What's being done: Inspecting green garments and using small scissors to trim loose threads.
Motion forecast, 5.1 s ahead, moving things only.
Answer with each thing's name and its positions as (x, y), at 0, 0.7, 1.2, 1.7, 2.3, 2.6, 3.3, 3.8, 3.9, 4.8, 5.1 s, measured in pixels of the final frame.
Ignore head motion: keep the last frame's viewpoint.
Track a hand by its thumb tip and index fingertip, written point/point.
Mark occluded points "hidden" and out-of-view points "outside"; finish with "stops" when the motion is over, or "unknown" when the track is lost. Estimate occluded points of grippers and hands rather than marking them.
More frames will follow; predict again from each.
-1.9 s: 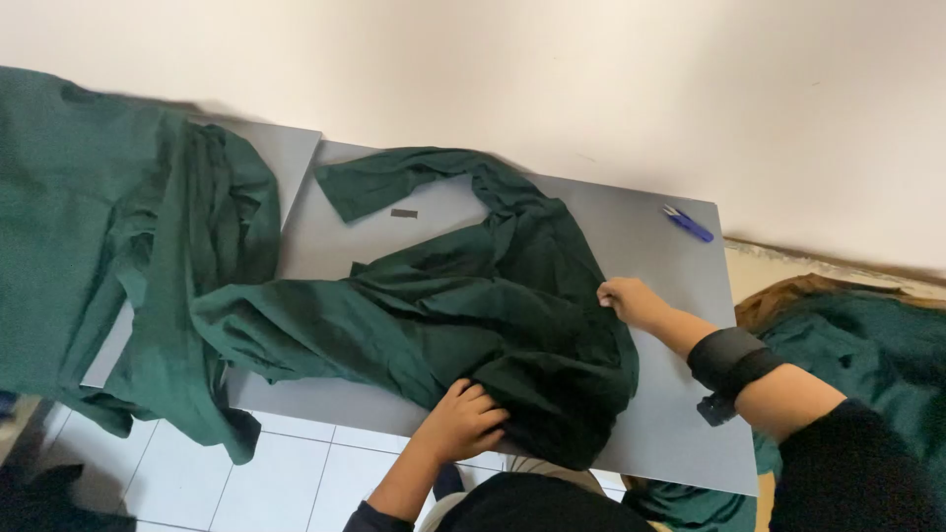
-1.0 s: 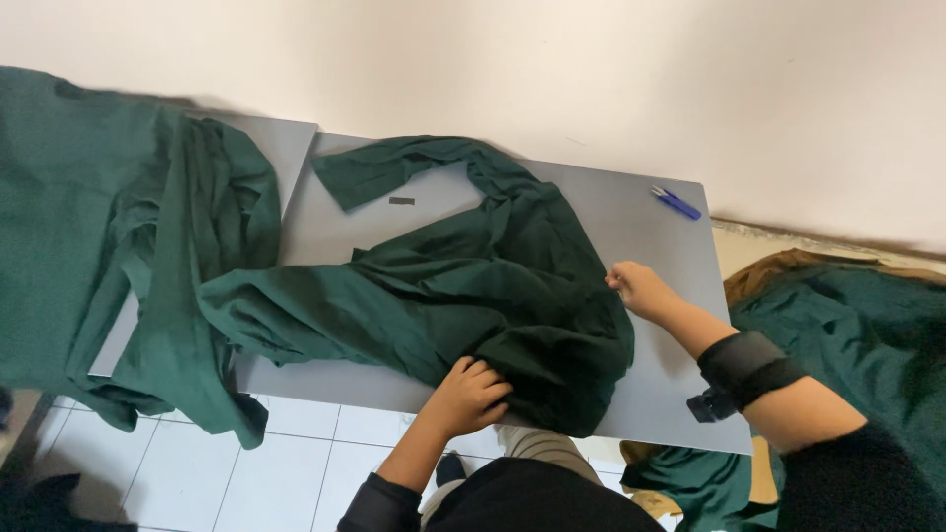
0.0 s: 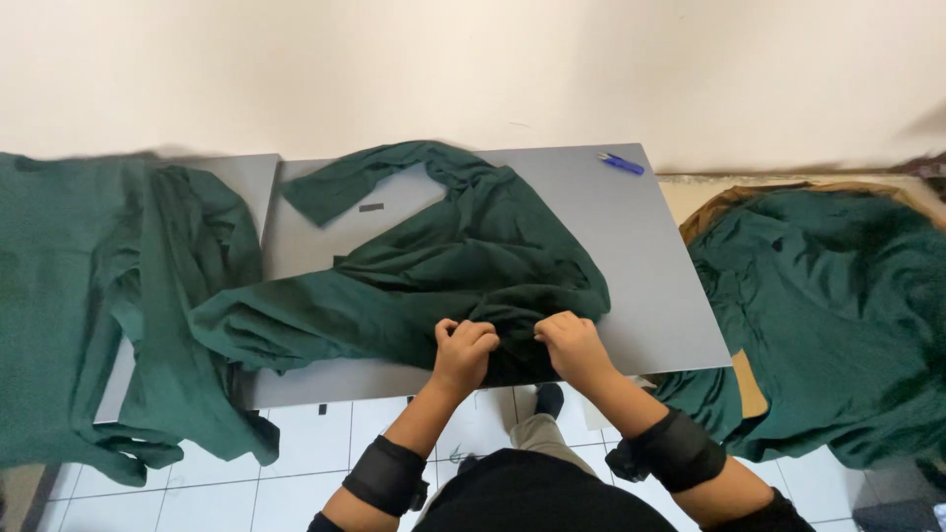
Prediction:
dark green long-sleeved shirt: (451, 281) (458, 279) (465, 287) (480, 281) (468, 272) (470, 274) (464, 276) (452, 289) (453, 287) (450, 274) (447, 271)
left hand: (489, 340)/(493, 343) (441, 315)/(444, 318) (439, 296)/(437, 288) (478, 273)/(477, 272) (496, 305)/(494, 299) (533, 356)/(531, 354) (473, 325)/(459, 292) (426, 329)/(428, 321) (426, 331)/(429, 324) (386, 310)/(389, 300) (533, 331)/(524, 310)
right hand: (545, 341)/(538, 334) (537, 336)/(541, 330) (601, 331)/(592, 329) (620, 349)/(615, 345) (563, 346)/(567, 333) (576, 312)/(578, 309) (557, 342)/(554, 338) (538, 410)/(546, 404) (528, 411)/(536, 403) (583, 299)/(587, 293) (545, 322)/(544, 316)

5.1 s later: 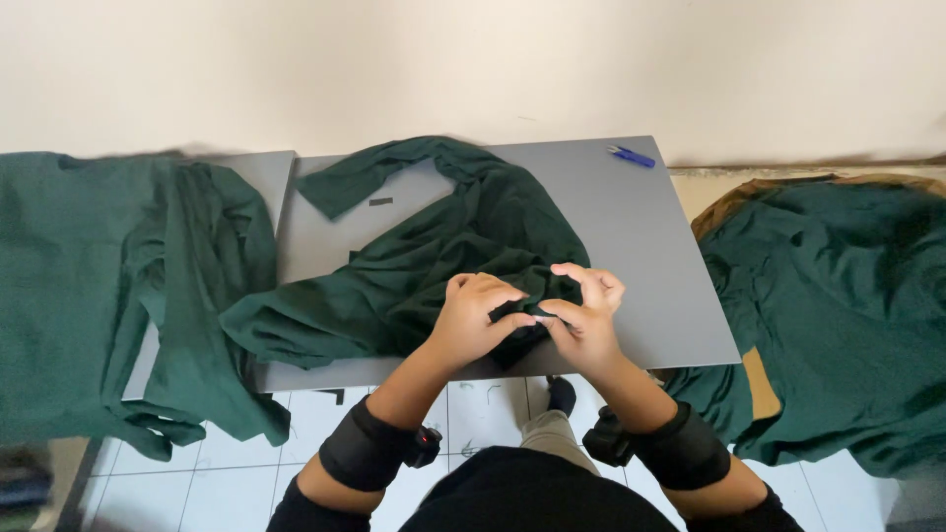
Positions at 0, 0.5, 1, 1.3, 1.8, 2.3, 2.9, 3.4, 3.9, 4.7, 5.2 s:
left hand: (530, 323)/(522, 302) (492, 291)/(484, 301) (501, 305)/(491, 312) (498, 310)/(490, 314) (503, 285)/(493, 291) (553, 348)/(545, 328) (523, 327)/(515, 333) (532, 343)/(518, 349) (527, 391)/(543, 353) (484, 290)/(480, 275) (530, 365)/(526, 347)
right hand: (544, 315)/(543, 309) (567, 333)/(572, 327) (546, 335)/(552, 325) (553, 315)/(557, 310) (557, 325)/(553, 330) (580, 318)/(575, 322) (567, 333)/(571, 322) (561, 338)/(558, 338) (587, 368)/(585, 364) (530, 411)/(532, 390) (544, 347)/(535, 343)

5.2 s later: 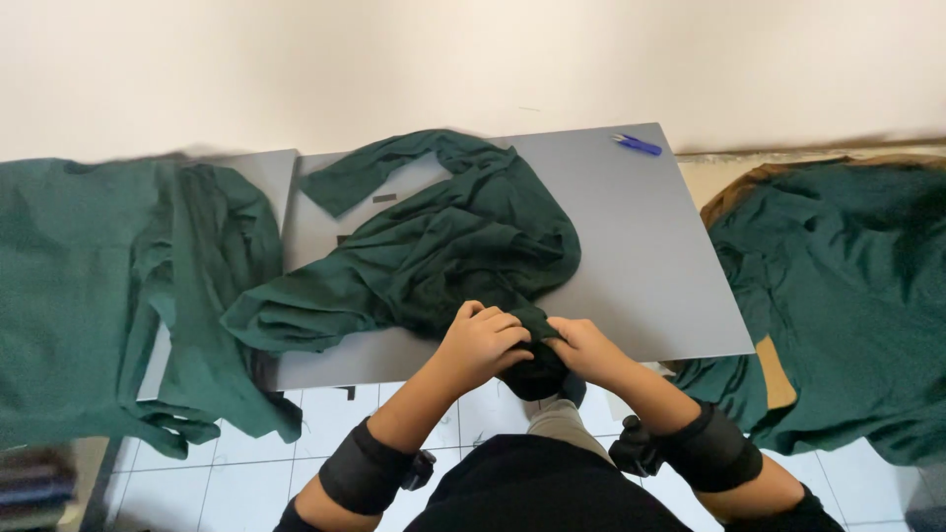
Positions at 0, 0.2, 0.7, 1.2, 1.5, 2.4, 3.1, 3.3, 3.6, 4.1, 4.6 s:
left hand: (528, 357)/(524, 340) (511, 350)/(505, 344) (502, 321)/(495, 320) (492, 329)/(481, 309) (516, 337)/(507, 329) (532, 344)/(521, 332) (529, 301)/(525, 310) (519, 300)/(518, 304) (510, 341)/(508, 327) (528, 331)/(543, 317) (566, 308)/(572, 289)
right hand: (543, 339)/(534, 335) (540, 331)/(537, 319) (538, 332)/(540, 328) (588, 297)/(583, 292) (561, 315)/(565, 309) (567, 319)/(561, 322) (554, 345)/(561, 326) (566, 337)/(570, 329) (601, 314)/(601, 325) (581, 359)/(570, 346) (612, 338)/(614, 323)

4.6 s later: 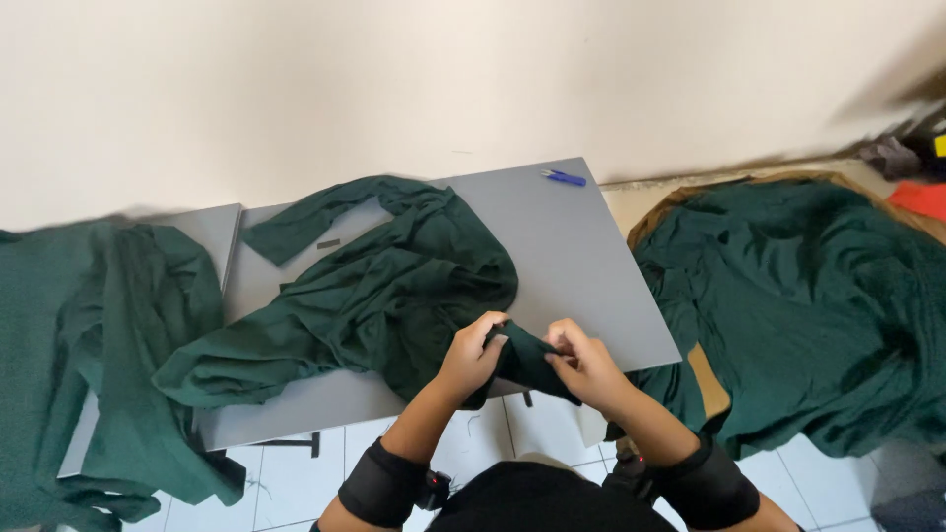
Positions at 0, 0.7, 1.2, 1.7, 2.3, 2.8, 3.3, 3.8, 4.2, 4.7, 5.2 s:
dark green long-sleeved shirt: (381, 303) (404, 282) (409, 279) (405, 280) (393, 279) (390, 288) (402, 282) (396, 283) (403, 280) (405, 276) (367, 303)
left hand: (502, 338)/(506, 319) (548, 305)/(547, 295) (535, 353)/(525, 312) (487, 362)/(484, 314) (473, 336)/(478, 316) (464, 336)/(469, 310) (462, 337)/(470, 311) (459, 330)/(465, 306) (458, 332)/(464, 308) (490, 351)/(488, 311) (245, 372)/(228, 362)
right hand: (547, 364)/(548, 348) (557, 330)/(564, 315) (600, 313)/(582, 309) (649, 343)/(618, 298) (658, 294)/(653, 275) (619, 291)/(624, 289) (676, 273)/(677, 276) (650, 306)/(649, 305) (670, 277)/(660, 270) (664, 329)/(655, 293) (676, 273)/(668, 242)

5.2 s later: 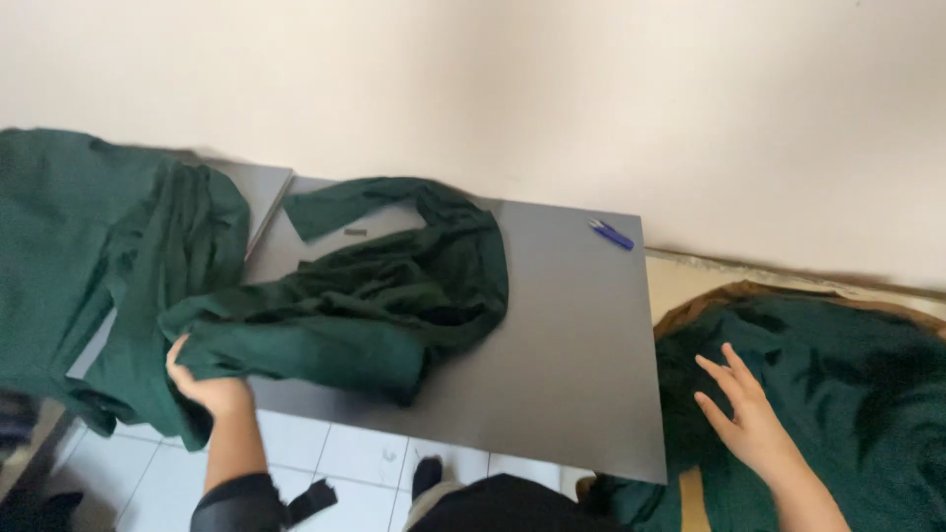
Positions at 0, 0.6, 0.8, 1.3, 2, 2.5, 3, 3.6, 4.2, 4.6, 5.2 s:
dark green long-sleeved shirt: (370, 303) (359, 283) (368, 288) (357, 304) (386, 334) (406, 365) (428, 363) (484, 380) (401, 417) (358, 513) (381, 514)
left hand: (234, 336)/(222, 322) (364, 355)/(385, 339) (394, 353)/(393, 330) (325, 315)/(349, 282) (416, 401)/(443, 376) (473, 344)/(504, 340) (468, 290)/(475, 279) (351, 372)/(348, 339) (91, 471)/(115, 461) outside outside
right hand: (693, 397)/(699, 358) (462, 311)/(454, 292) (462, 303)/(456, 293) (464, 272)/(465, 281) (529, 278)/(524, 273) (500, 359)/(486, 361) (478, 426)/(467, 391) (638, 336)/(642, 330) (618, 400)/(605, 387) (609, 407)/(597, 380) (579, 405)/(584, 404)

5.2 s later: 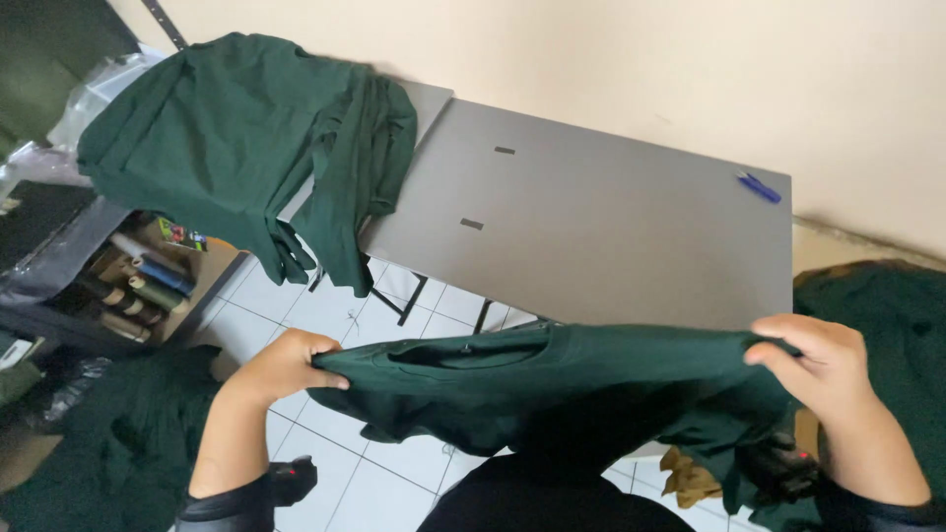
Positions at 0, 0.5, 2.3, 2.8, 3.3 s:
dark green long-sleeved shirt: (540, 392) (474, 355) (200, 320) (336, 219) (358, 235)
left hand: (340, 387)/(344, 367) (285, 318)/(294, 305) unknown
right hand: (769, 314)/(775, 314) (687, 348)/(687, 342) (469, 288)/(435, 283) (498, 192)/(484, 160) (525, 328)/(537, 311)

